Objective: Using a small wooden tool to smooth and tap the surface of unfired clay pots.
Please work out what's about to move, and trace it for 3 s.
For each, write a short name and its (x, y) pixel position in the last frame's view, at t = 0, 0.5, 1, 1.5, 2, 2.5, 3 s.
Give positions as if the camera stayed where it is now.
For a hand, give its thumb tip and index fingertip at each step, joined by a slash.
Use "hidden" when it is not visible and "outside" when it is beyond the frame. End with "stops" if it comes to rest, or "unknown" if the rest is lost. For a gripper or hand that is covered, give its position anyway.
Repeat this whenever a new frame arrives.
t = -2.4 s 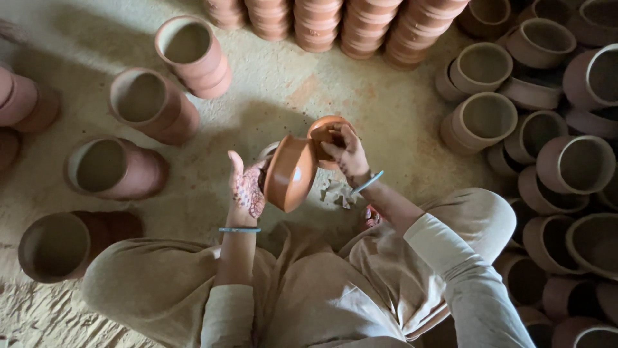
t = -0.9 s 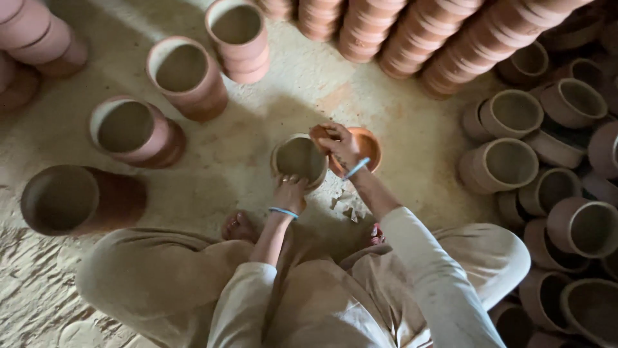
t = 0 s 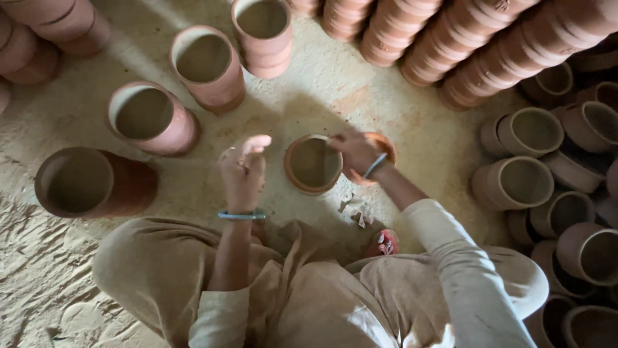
small orange-brown smoothing pad: (335, 143) (312, 139) (317, 190) (320, 135) (324, 212) (492, 199) (475, 206)
left hand: (255, 156)/(262, 139) (259, 158)/(267, 143) (259, 153)/(269, 136) (260, 158)/(270, 140) (298, 162)/(303, 145) (324, 199)/(326, 185) (326, 180)/(328, 171)
right hand: (335, 154)/(328, 148) (313, 146)/(307, 142) (323, 196)/(316, 187) (320, 143)/(316, 135) (329, 212)/(336, 200) (499, 208)/(513, 192) (486, 213)/(498, 200)

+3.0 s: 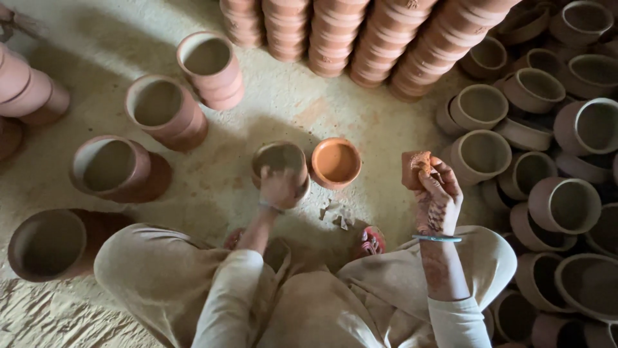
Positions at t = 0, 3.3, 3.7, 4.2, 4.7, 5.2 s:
clay pot coated with orange slip: (280, 170) hidden (199, 28) stops
round unfired clay pot: hidden outside outside (337, 217) (313, 209) (291, 187)
small orange-brown smoothing pad: (416, 169) outside outside (416, 233) (371, 205) (301, 209)
right hand: (426, 173)/(434, 159) outside outside (444, 240)/(427, 219) (380, 216)/(374, 206) (313, 218)/(319, 199)

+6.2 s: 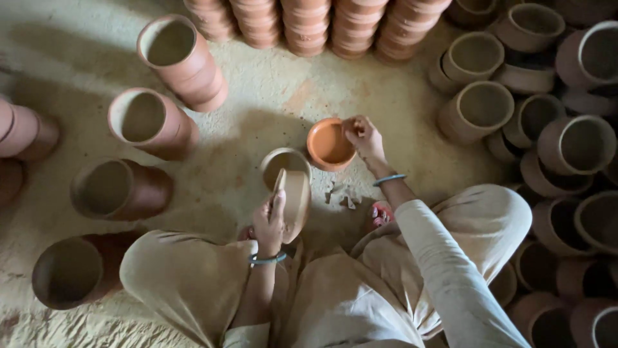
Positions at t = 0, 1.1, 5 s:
round unfired clay pot: (292, 205) (283, 186) (314, 166)
small orange-brown smoothing pad: (350, 130) (336, 122) (378, 143)
left hand: (277, 194)/(282, 204) (275, 186)/(280, 191) (266, 161)/(283, 151)
right hand: (347, 133)/(351, 119) (341, 125)/(331, 121) (364, 158)/(380, 136)

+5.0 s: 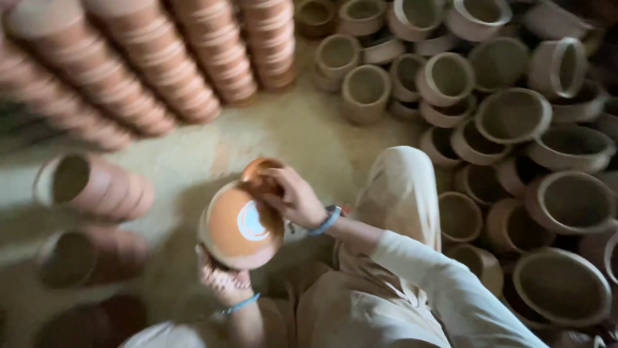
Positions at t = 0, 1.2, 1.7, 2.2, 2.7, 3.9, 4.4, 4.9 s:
round unfired clay pot: (241, 225) (244, 225) (226, 226) (234, 236) (234, 230) (250, 234) (239, 252) (244, 252)
small orange-brown smoothing pad: (267, 181) (243, 259) (248, 221) (238, 197) (257, 205) (260, 185) (250, 237) (240, 238)
left hand: (194, 251)/(207, 231) (206, 251)/(216, 232) (192, 265)/(197, 241) (192, 267)/(199, 241) (188, 280)/(197, 257) (211, 262)/(217, 245) (193, 264)/(224, 228) (199, 263)/(232, 226)
right hand: (266, 199)/(264, 175) (269, 267)/(246, 274) (258, 232)/(249, 219) (254, 207)/(239, 194) (268, 220)/(259, 209) (264, 195)/(257, 181) (261, 243)/(253, 223) (253, 238)/(243, 223)

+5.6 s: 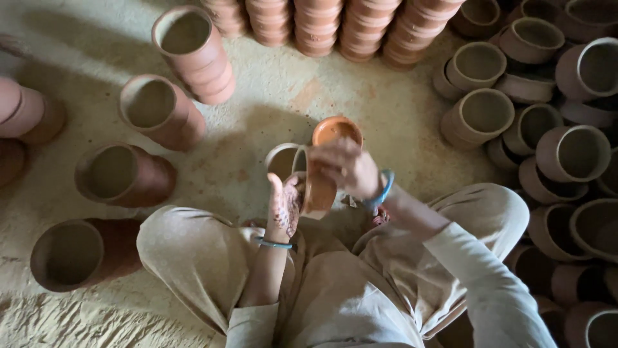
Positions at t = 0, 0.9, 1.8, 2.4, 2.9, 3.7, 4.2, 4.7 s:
round unfired clay pot: (315, 184) (316, 175) (313, 183) (303, 186) (301, 188) (310, 174) stops
small orange-brown smoothing pad: (318, 164) (330, 144) (311, 204) (320, 201) (305, 217) (317, 158) (321, 157) (323, 158)
left hand: (269, 174)/(312, 171) (276, 176)/(314, 178) (259, 173)/(308, 166) (255, 166)/(301, 159) (254, 172)/(298, 160) (276, 171)/(309, 170) (280, 173)/(311, 173) (288, 177)/(308, 180)
right hand: (330, 175)/(312, 158) (341, 165)/(323, 149) (329, 212)/(308, 204) (331, 211)/(315, 204) (326, 226)/(303, 219) (332, 181)/(313, 168) (326, 175)/(317, 160) (333, 171)/(320, 158)

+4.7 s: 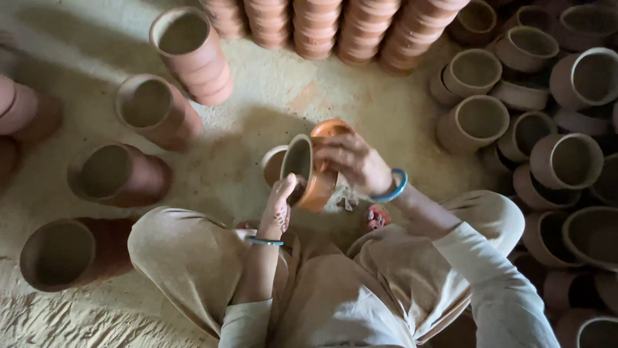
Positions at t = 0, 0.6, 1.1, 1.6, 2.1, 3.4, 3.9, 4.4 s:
round unfired clay pot: (310, 173) (309, 178) (311, 180) (314, 183) (311, 184) (302, 158) (285, 130) (293, 151)
small orange-brown smoothing pad: (322, 155) (313, 164) (320, 162) (328, 157) (328, 154) (370, 137) (374, 130) (347, 129)
left hand: (286, 174)/(306, 177) (277, 165)/(306, 171) (277, 169)/(308, 176) (273, 169)/(313, 169) (270, 171)/(306, 169) (283, 131)/(291, 128) (278, 119)/(278, 121) (313, 169)/(307, 169)
right hand: (331, 168)/(319, 154) (324, 185)/(308, 171) (325, 187)/(311, 175) (333, 166)/(321, 154) (332, 163)/(322, 146) (372, 137)/(368, 126) (378, 132)/(372, 120) (354, 127)/(348, 118)

